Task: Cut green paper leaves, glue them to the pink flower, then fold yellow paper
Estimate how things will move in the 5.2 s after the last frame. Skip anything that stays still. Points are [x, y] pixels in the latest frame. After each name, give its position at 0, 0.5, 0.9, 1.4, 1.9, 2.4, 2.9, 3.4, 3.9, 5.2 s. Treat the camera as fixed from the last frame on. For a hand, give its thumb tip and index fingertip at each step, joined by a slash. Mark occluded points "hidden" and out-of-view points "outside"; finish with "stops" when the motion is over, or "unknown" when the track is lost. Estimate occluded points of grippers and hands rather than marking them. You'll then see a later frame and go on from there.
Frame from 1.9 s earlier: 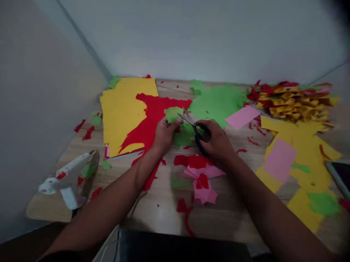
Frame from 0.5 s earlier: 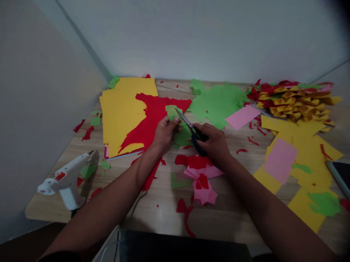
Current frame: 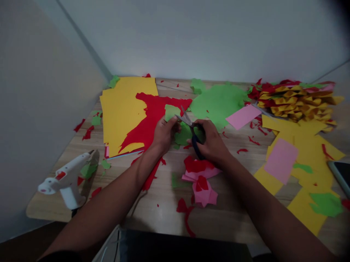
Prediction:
right hand: [189, 139]/[192, 124] [190, 138]/[192, 124] [192, 133]/[196, 125] [191, 139]/[194, 124] [193, 133]/[197, 122] [191, 137]/[193, 124] [191, 137]/[192, 125] [191, 136]/[192, 126] [189, 140]/[192, 125] [192, 136]/[197, 122]

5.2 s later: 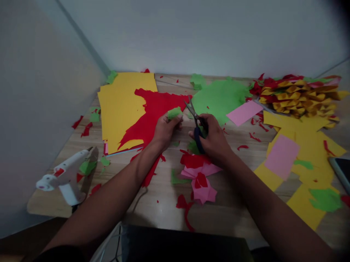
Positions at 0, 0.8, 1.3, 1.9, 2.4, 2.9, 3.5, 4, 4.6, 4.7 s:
left hand: [183, 115]/[179, 120] [182, 113]/[179, 120] [184, 114]/[180, 119] [181, 112]/[173, 112] [182, 113]/[175, 111] [179, 111]/[173, 115] [180, 113]/[172, 109] [179, 113]/[171, 110] [181, 113]/[173, 111] [181, 113]/[173, 114]

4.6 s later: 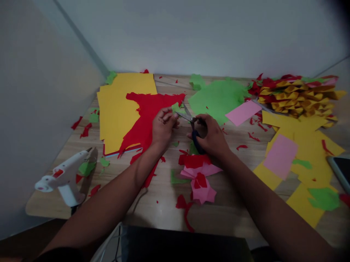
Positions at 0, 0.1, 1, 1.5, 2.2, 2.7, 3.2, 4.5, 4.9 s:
dark-handled scissors: [194, 124] [195, 124] [195, 126] [190, 128] [191, 128] [191, 128] [191, 128] [189, 129] [187, 129]
small green paper piece: [178, 108] [177, 109] [173, 111] [172, 110] [172, 109] [172, 108] [170, 109] stops
left hand: [180, 113]/[172, 112] [180, 113]/[173, 114] [173, 109]/[170, 111] [168, 107]/[164, 105] [170, 107]/[166, 106] [170, 107]/[164, 108] [167, 106]/[163, 107] [165, 107]/[161, 109] [166, 107]/[159, 109]
right hand: [190, 135]/[195, 119] [191, 133]/[196, 119] [190, 136]/[194, 123] [189, 138]/[191, 124] [191, 138]/[191, 124] [191, 137]/[191, 124] [190, 138]/[190, 125] stops

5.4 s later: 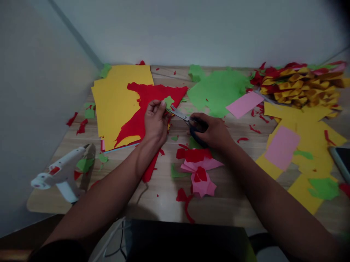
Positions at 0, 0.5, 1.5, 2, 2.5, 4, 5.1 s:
left hand: [166, 101]/[158, 104] [166, 101]/[158, 104] [165, 100]/[158, 104] [164, 100]/[158, 103] [175, 108]/[170, 101] [176, 105]/[165, 102] [178, 109]/[170, 103]

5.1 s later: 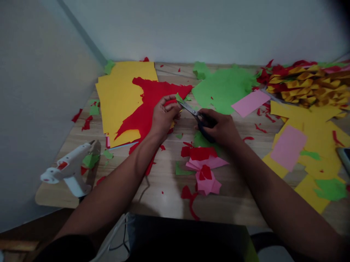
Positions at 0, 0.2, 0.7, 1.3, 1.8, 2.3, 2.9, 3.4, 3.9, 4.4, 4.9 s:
left hand: [183, 106]/[175, 99] [182, 104]/[178, 101] [182, 101]/[177, 105] [182, 101]/[174, 107] [183, 103]/[179, 108] [183, 103]/[179, 108] [182, 102]/[178, 107] stops

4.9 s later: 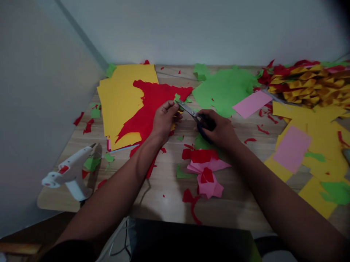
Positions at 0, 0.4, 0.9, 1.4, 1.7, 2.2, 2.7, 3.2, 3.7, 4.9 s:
dark-handled scissors: [198, 118] [202, 115] [198, 119] [198, 119] [199, 118] [197, 119] [196, 119] [199, 117] [206, 112] [204, 115]
small green paper piece: [178, 99] [178, 100] [176, 97] [183, 101] [183, 102] [180, 105] [180, 106] [179, 104] [179, 105] [188, 106]
left hand: [181, 103]/[178, 107] [182, 105]/[173, 110] [181, 101]/[175, 109] [187, 109]/[184, 111] [188, 110]/[185, 111] [185, 106]/[185, 112] [187, 108]/[184, 114] [184, 106]/[184, 114] [183, 108]/[176, 113] [190, 107]/[181, 105]
right hand: [196, 128]/[197, 115] [198, 127]/[202, 111] [197, 129]/[198, 114] [197, 129]/[198, 114] [197, 129]/[197, 114] [198, 129]/[196, 115] [198, 129]/[195, 115] [197, 126]/[198, 114] [199, 123]/[207, 107] [196, 126]/[203, 109]

